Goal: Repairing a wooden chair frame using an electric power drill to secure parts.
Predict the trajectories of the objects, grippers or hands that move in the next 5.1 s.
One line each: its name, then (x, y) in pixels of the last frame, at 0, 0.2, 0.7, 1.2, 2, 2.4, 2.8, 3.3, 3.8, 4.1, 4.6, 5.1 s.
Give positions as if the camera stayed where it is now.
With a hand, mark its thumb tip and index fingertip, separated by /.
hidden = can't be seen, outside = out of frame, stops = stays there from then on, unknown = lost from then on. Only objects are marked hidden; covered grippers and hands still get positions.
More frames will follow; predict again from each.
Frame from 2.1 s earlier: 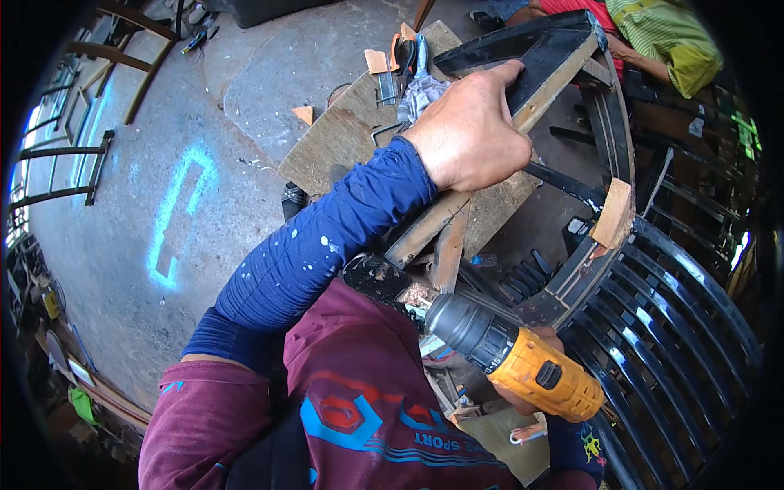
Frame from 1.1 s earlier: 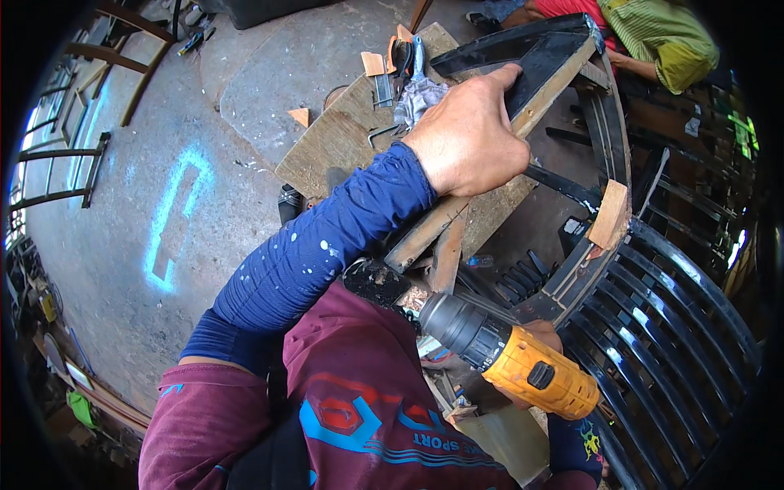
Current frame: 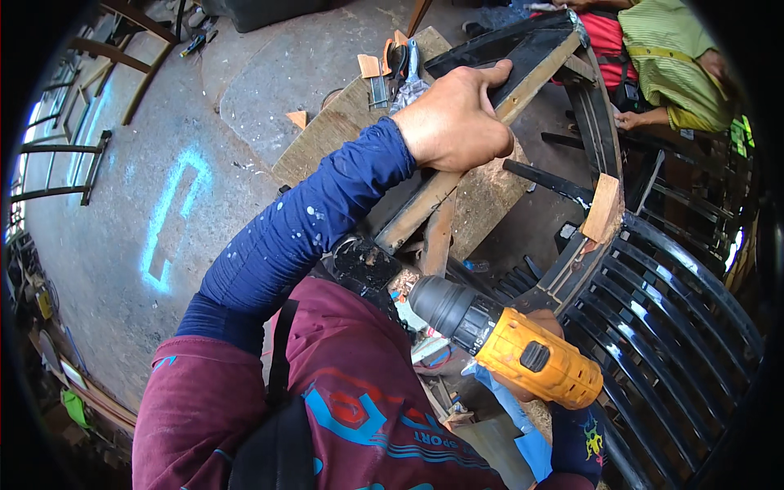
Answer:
yellow cordless drill: (514, 348) (517, 343) (520, 337) (525, 345) (532, 355) (543, 364) (548, 358) (534, 359) (518, 352) (519, 347) (520, 344) (525, 334)
left hand: (501, 137)/(497, 70) (498, 141)/(497, 71) (501, 144)/(490, 69) (495, 149)/(493, 78) (491, 152)/(492, 79) (493, 153)/(489, 78) (492, 153)/(490, 77) (495, 156)/(487, 84) (505, 156)/(491, 88) (508, 157)/(491, 89) (491, 144)/(492, 83) (495, 144)/(495, 82)
right hand: (485, 377)/(492, 340) (482, 368)/(483, 355) (484, 366)/(478, 358) (485, 379)/(483, 378) (496, 395)/(489, 390) (507, 399)/(499, 390) (519, 397)/(501, 374) (492, 394)/(491, 393) (475, 387)/(475, 379) (474, 379)/(477, 381) (478, 369)/(482, 374) (490, 357)/(491, 362)

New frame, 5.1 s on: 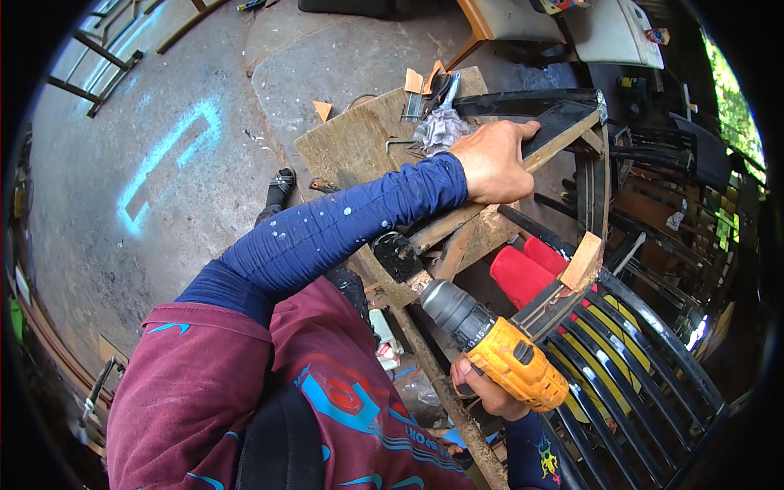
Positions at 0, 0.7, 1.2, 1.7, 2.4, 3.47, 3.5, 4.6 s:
yellow cordless drill: (500, 352) (500, 338) (507, 332) (515, 344) (523, 348) (413, 377) (414, 375) (414, 363)
black wooden slat-back chair frame: (559, 299) (563, 293) (562, 291) (565, 285) (567, 277) (548, 324) stops
left hand: (517, 177)/(528, 130) (513, 182)/(530, 124) (507, 180)/(528, 128) (502, 184)/(523, 125) (504, 179)/(525, 120) (370, 340)/(416, 331) (378, 334)/(427, 331) (550, 149)/(578, 65)
right hand: (463, 368)/(463, 373) (464, 370)/(459, 358) (466, 368)/(464, 368) (486, 367)/(479, 362) (494, 375)/(493, 361) (394, 387)/(384, 390) (396, 385)/(385, 389) (398, 355)/(391, 349)

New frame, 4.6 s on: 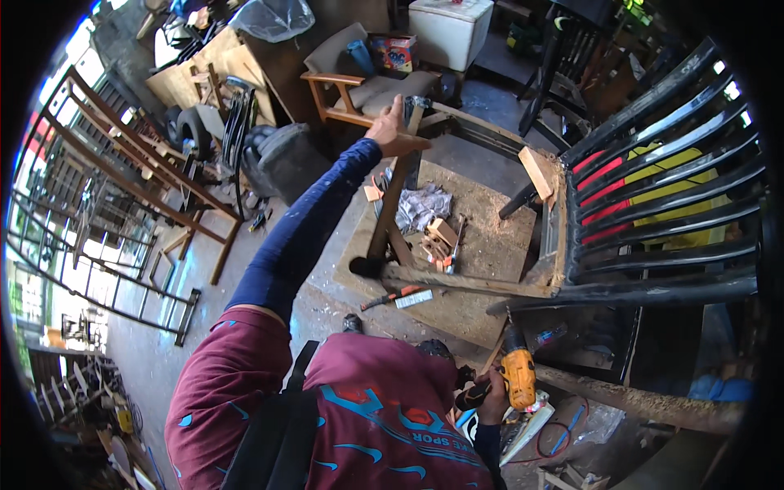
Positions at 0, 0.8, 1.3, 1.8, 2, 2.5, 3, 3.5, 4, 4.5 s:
yellow cordless drill: (516, 371) (542, 360) (528, 274) (497, 176) (487, 179) (479, 184) (485, 177) (484, 184) (479, 166) (482, 132)
black wooden slat-back chair frame: (559, 233) (556, 231) (558, 234) (558, 218) (555, 206) (554, 194) (543, 174) (539, 168) (540, 171) (538, 176)
left hand: (428, 148)/(394, 97) (412, 148)/(401, 111) (410, 148)/(402, 118) (421, 155)/(403, 125) (421, 158)/(404, 124) (421, 161)/(403, 129) (407, 114)/(396, 107) (417, 137)/(431, 133) (417, 143)/(430, 137) (416, 100)/(437, 126)
right hand: (495, 373)/(488, 373) (513, 372)/(505, 347) (498, 280)/(488, 256) (475, 179)/(466, 171) (462, 182)/(454, 176) (454, 189)/(444, 182) (454, 185)/(448, 185) (451, 221)/(448, 207) (462, 201)/(463, 181) (470, 159)/(464, 152)

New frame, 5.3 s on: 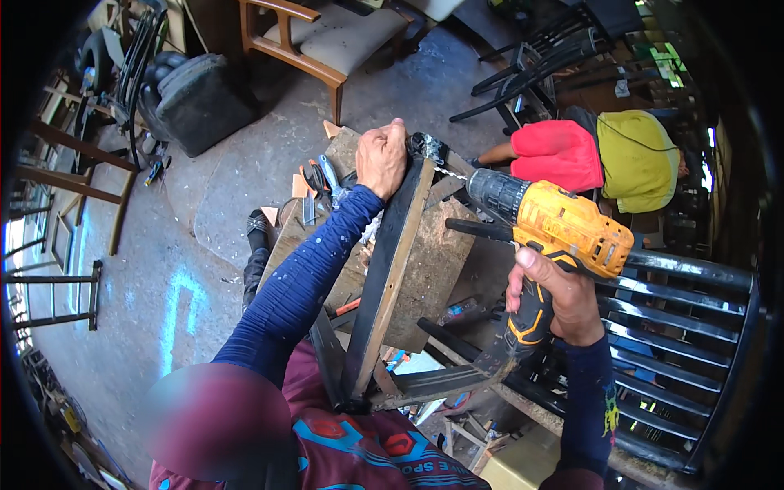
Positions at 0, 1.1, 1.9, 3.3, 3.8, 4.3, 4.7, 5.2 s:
yellow cordless drill: (551, 224) (534, 251) (533, 252) (564, 198) (566, 198) (568, 197) (565, 206) (560, 240)
black wooden slat-back chair frame: (539, 312) (533, 317) (521, 317) (505, 299) stops
right hand: (522, 253)/(518, 250) (494, 285)/(489, 270) (492, 280)/(491, 298) (539, 243)/(539, 260) (532, 243)/(530, 243) (539, 243)/(536, 239) (535, 251)/(533, 256) (519, 285)/(519, 287)

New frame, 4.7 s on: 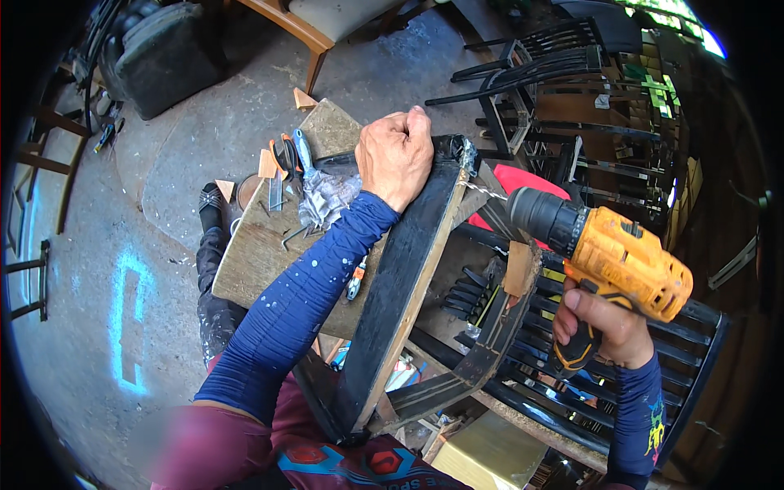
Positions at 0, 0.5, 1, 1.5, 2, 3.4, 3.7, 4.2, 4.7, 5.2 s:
yellow cordless drill: (605, 254) (587, 280) (581, 284) (598, 263) (591, 273) (565, 295) (557, 295) (543, 299) (542, 299) (527, 289)
right hand: (571, 293)/(562, 294) (542, 320)/(539, 319) (536, 325)/(532, 322) (559, 301)/(557, 325) (544, 317)/(547, 304) (558, 310)/(554, 275) (528, 320)/(529, 295) (514, 317)/(522, 275) (510, 314)/(518, 276) (511, 297)/(522, 272)

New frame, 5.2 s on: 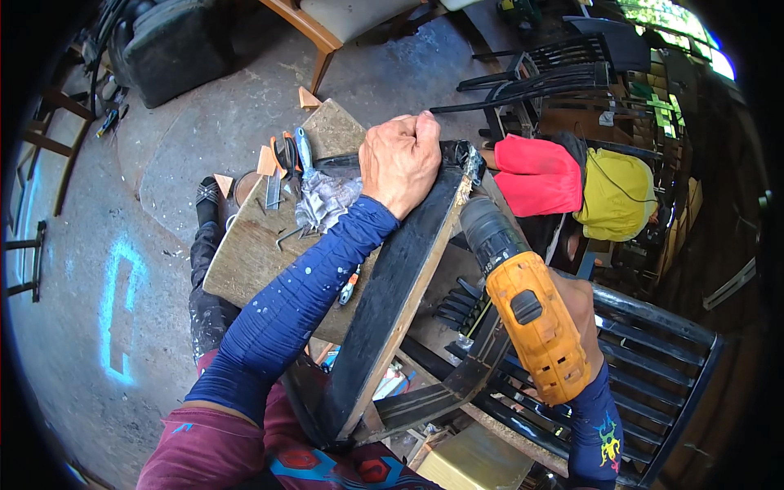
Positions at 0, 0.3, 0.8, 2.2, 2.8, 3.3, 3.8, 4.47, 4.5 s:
yellow cordless drill: (524, 304) (521, 290) (523, 286) (515, 302) (522, 317) (548, 375) (535, 303) (588, 259) (591, 257)
black wooden slat-back chair frame: (490, 338) (492, 334) (492, 335) (497, 354) (495, 351) (508, 342) (507, 345) (516, 347) (517, 347)
left hand: (428, 113)/(416, 147) (429, 112)/(416, 148) (431, 115)/(418, 148) (427, 113)/(410, 148) (425, 113)/(408, 149) (418, 112)/(406, 149) (475, 122)/(433, 123) (466, 129)/(436, 142) (467, 131)/(436, 143)
right hand: (508, 311)/(521, 286) (504, 301)/(518, 272) (508, 298)/(519, 267) (519, 314)/(536, 294) (517, 326)/(533, 306) (537, 369)/(549, 358) (508, 329)/(498, 311) (562, 290)/(554, 288) (563, 288)/(556, 287)

